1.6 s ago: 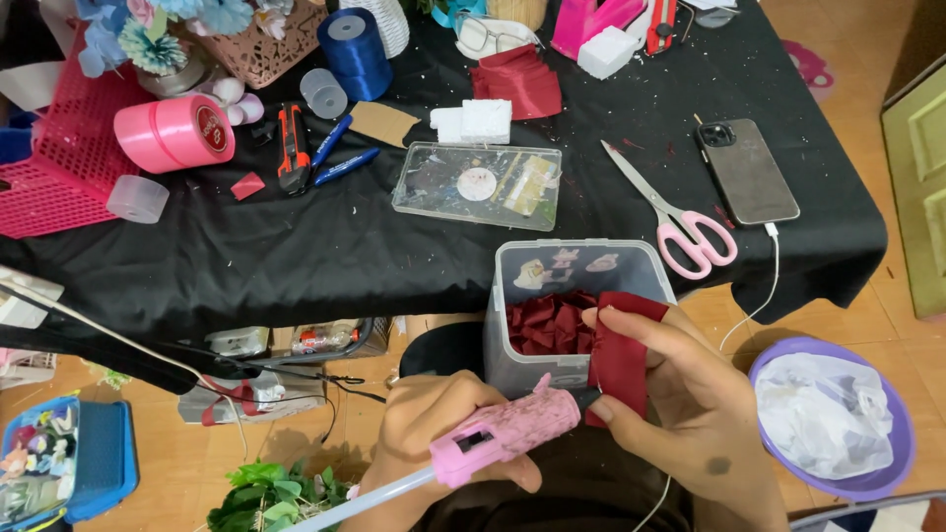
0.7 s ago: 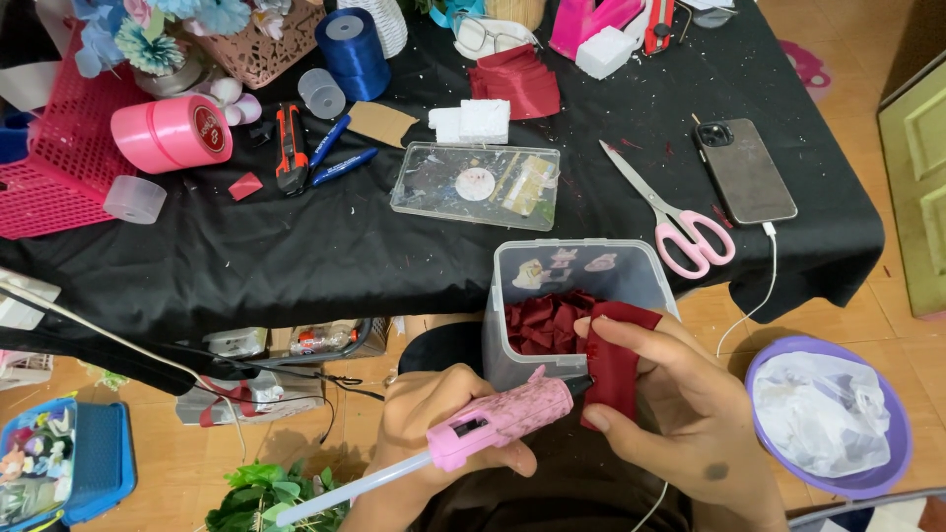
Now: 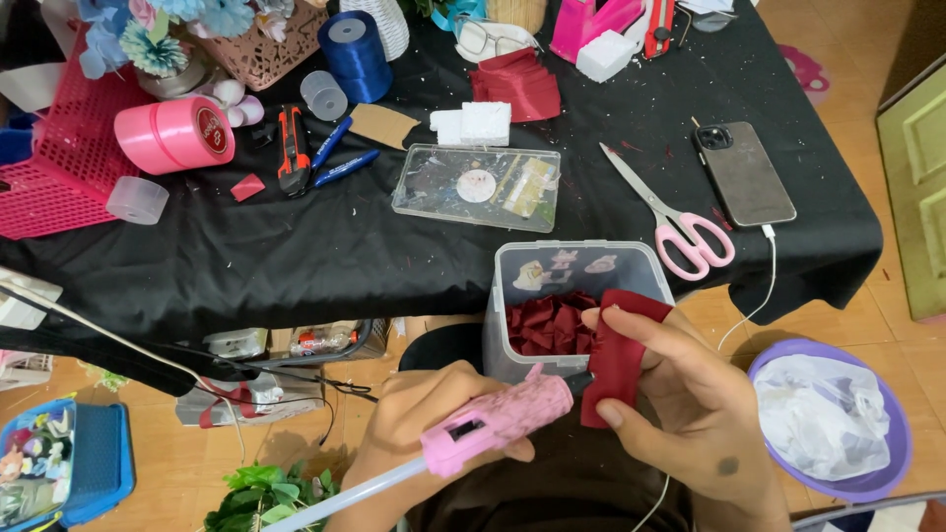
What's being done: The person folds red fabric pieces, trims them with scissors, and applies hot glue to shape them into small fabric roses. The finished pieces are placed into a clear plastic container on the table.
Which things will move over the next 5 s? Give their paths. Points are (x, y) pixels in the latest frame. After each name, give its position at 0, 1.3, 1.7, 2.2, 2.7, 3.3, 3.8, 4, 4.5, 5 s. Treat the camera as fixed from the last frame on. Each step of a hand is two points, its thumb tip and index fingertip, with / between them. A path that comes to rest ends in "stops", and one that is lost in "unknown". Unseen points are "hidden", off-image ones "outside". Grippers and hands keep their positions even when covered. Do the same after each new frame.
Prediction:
pink hot glue gun: (497, 421) (510, 425) (490, 382) (444, 188) (449, 176) stops
red satin fabric piece: (616, 359) (616, 359) (624, 344) (643, 317) (657, 332) (664, 327) (656, 328) (656, 326) (648, 343) (649, 327)
left hand: (543, 436)/(502, 405) (548, 450)/(509, 393) (526, 396)/(510, 372) (430, 209)/(422, 160) (611, 374)/(636, 374) (624, 372)/(619, 366) (632, 368)/(618, 353) (617, 358)/(609, 345) (613, 364)/(604, 343) (612, 363)/(601, 364)
right hand: (598, 410)/(612, 315) (609, 410)/(613, 319) (614, 399)/(630, 301) (638, 358)/(667, 274) (646, 374)/(678, 292) (632, 375)/(674, 297) (633, 370)/(673, 298) (624, 368)/(667, 305) (618, 368)/(666, 331) (619, 373)/(662, 303)

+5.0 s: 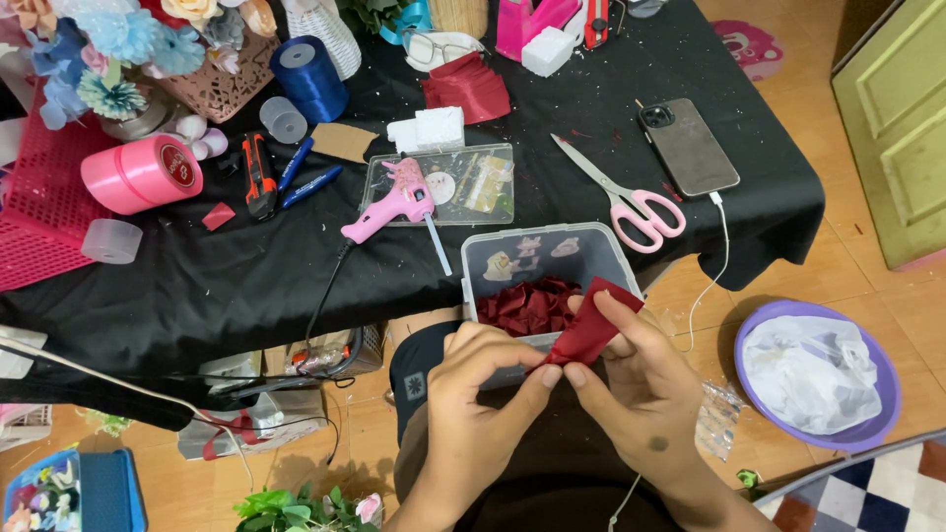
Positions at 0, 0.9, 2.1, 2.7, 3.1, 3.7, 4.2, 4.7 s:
red satin fabric piece: (591, 325) (580, 323) (560, 344) (566, 337) (597, 323) (535, 339) (528, 339) (517, 360)
left hand: (559, 365)/(549, 367) (555, 388)/(550, 390) (540, 370)/(516, 341) (550, 408)/(463, 260) (361, 351)/(354, 353) (489, 356)/(483, 328) (471, 337)/(452, 289) (455, 343)/(421, 258)
right hand: (571, 372)/(601, 301) (569, 366)/(585, 289) (548, 387)/(550, 315) (554, 376)/(562, 303) (576, 369)/(611, 292) (528, 411)/(563, 322) (524, 417)/(543, 327) (583, 367)/(571, 334)

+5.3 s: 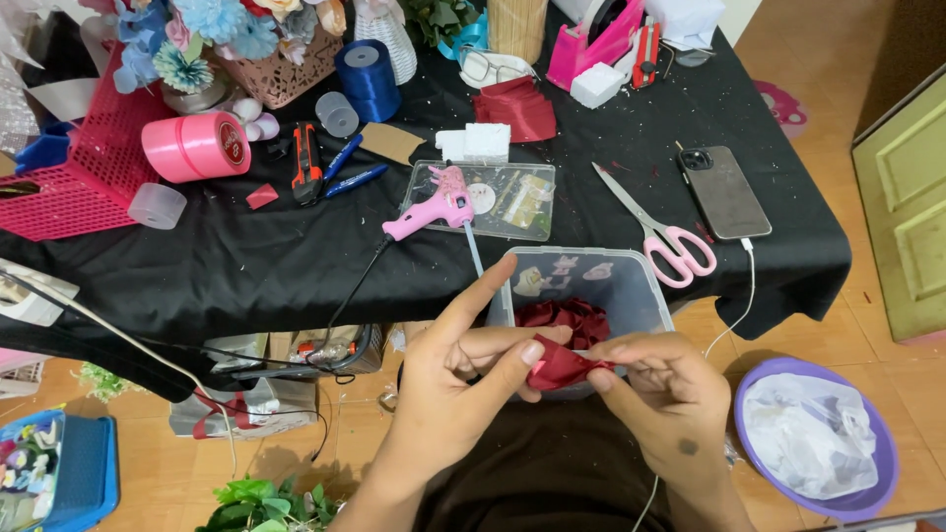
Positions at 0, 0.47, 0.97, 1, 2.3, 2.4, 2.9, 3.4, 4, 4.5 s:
red satin fabric piece: (563, 366) (575, 349) (577, 355) (576, 355) (577, 366) (577, 368) (578, 358) (577, 346) (581, 359) (575, 345)
left hand: (535, 351)/(511, 257) (579, 374)/(532, 273) (573, 369)/(548, 281) (572, 369)/(549, 281) (585, 383)/(578, 299) (584, 386)/(580, 301) (579, 376)/(579, 292) (577, 363)/(569, 288) (592, 373)/(584, 294) (596, 361)/(584, 289)
right hand: (593, 378)/(612, 359) (603, 368)/(640, 326) (593, 374)/(644, 329) (594, 373)/(642, 327) (594, 397)/(622, 392) (594, 394)/(627, 386) (598, 391)/(609, 367) (595, 374)/(605, 364) (602, 374)/(615, 378) (599, 374)/(604, 375)

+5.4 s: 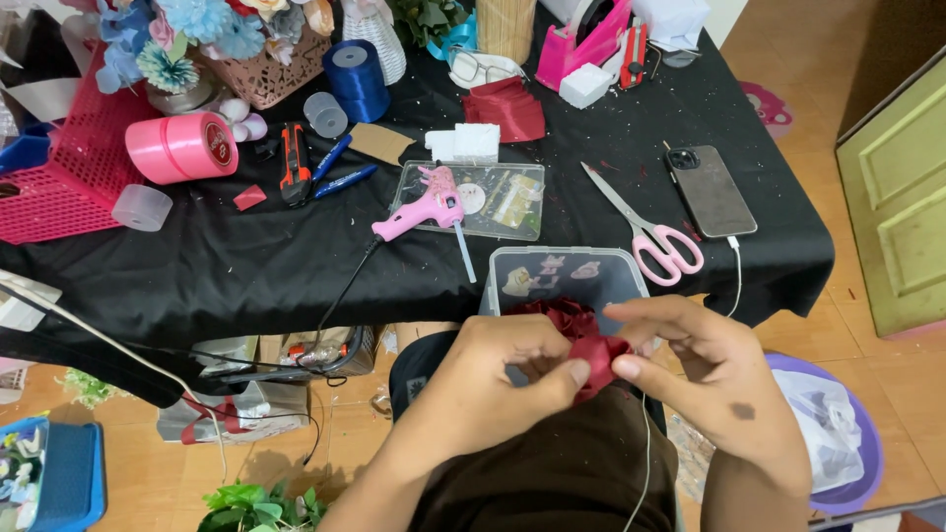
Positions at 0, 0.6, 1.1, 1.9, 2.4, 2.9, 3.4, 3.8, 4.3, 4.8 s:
pink hot glue gun: (429, 205) (429, 205) (429, 205) (429, 205) (429, 205) (453, 228) (367, 204) (427, 280) (407, 294) (448, 355)
red satin fabric piece: (596, 361) (594, 348) (593, 347) (580, 325) hidden hidden hidden hidden hidden hidden
red satin fabric piece: hidden hidden hidden hidden hidden (521, 128) (572, 151) (551, 310) (521, 336) (610, 285)
left hand: (580, 366)/(562, 385) (575, 363)/(576, 379) (580, 360)/(577, 380) (554, 350)/(543, 312) (446, 309)/(457, 356) (414, 274)/(417, 228) (393, 263)/(389, 238) (517, 337)/(461, 252) (509, 320)/(461, 255) (477, 373)/(505, 353)
right hand: (620, 363)/(611, 313) (619, 366)/(624, 325) (617, 363)/(626, 326) (609, 341)/(627, 327) (601, 272)/(602, 281) (540, 159)/(557, 141) (611, 132)/(596, 135) (552, 291)/(557, 236) (532, 362)/(543, 343) (573, 321)/(572, 291)

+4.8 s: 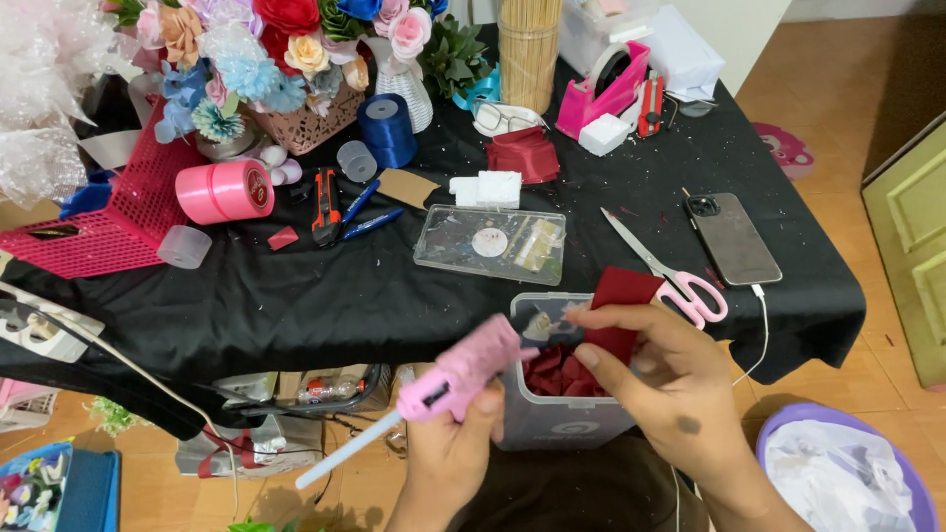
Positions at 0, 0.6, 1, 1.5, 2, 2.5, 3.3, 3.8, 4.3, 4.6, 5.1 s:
pink hot glue gun: (463, 372) (494, 387) (495, 384) (499, 396) (501, 391) (498, 390) (509, 420) (516, 422) (509, 435) (514, 423) (516, 433)
red satin fabric piece: (618, 313) (604, 342) (601, 344) (603, 344) (602, 351) (600, 356) (619, 350) (618, 350) (622, 348) stops
left hand: (489, 393)/(517, 377) (513, 410)/(513, 374) (514, 405)/(513, 367) (517, 415)/(501, 381) (519, 405)/(501, 378) (514, 399)/(498, 381) (525, 430)/(506, 411) (528, 432)/(514, 417) (625, 375)/(604, 373) (529, 420)/(513, 424) (528, 427)/(513, 404)
right hand: (583, 347)/(582, 319) (571, 378)/(567, 310) (568, 377)/(564, 310) (583, 374)/(571, 306) (580, 383)/(563, 319) (581, 388)/(559, 322) (592, 397)/(583, 308) (595, 395)/(580, 310) (604, 404)/(591, 314) (600, 408)/(587, 310) (600, 404)/(592, 305)

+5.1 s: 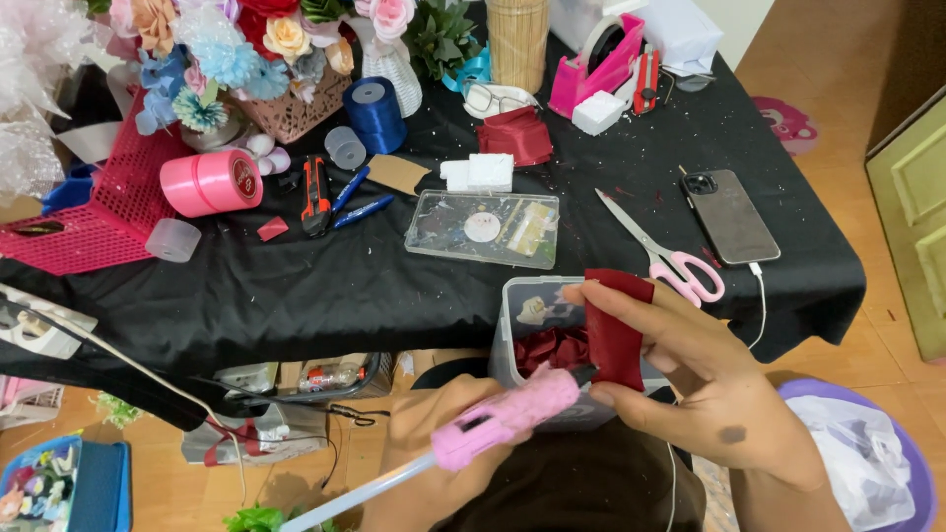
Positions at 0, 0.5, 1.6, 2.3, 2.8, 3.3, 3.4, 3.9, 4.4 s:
pink hot glue gun: (504, 418) (482, 406) (507, 400) (470, 348) (460, 226) stops
red satin fabric piece: (616, 332) (615, 334) (615, 353) (644, 344) (652, 330) (633, 360) (635, 361) (638, 346) (634, 346)
left hand: (520, 411)/(505, 389) (510, 410)/(486, 390) (519, 392)/(490, 381) (487, 348)/(464, 333) (485, 294)/(486, 259) (594, 393)/(592, 381) (604, 401)/(594, 387) (598, 386)/(579, 373) (608, 411)/(586, 365)
right hand: (590, 387)/(580, 287) (592, 392)/(581, 288) (597, 405)/(577, 297) (621, 403)/(615, 284) (633, 360)/(669, 271) (634, 405)/(663, 314) (613, 418)/(659, 314) (614, 387)/(647, 309) (625, 375)/(648, 291)

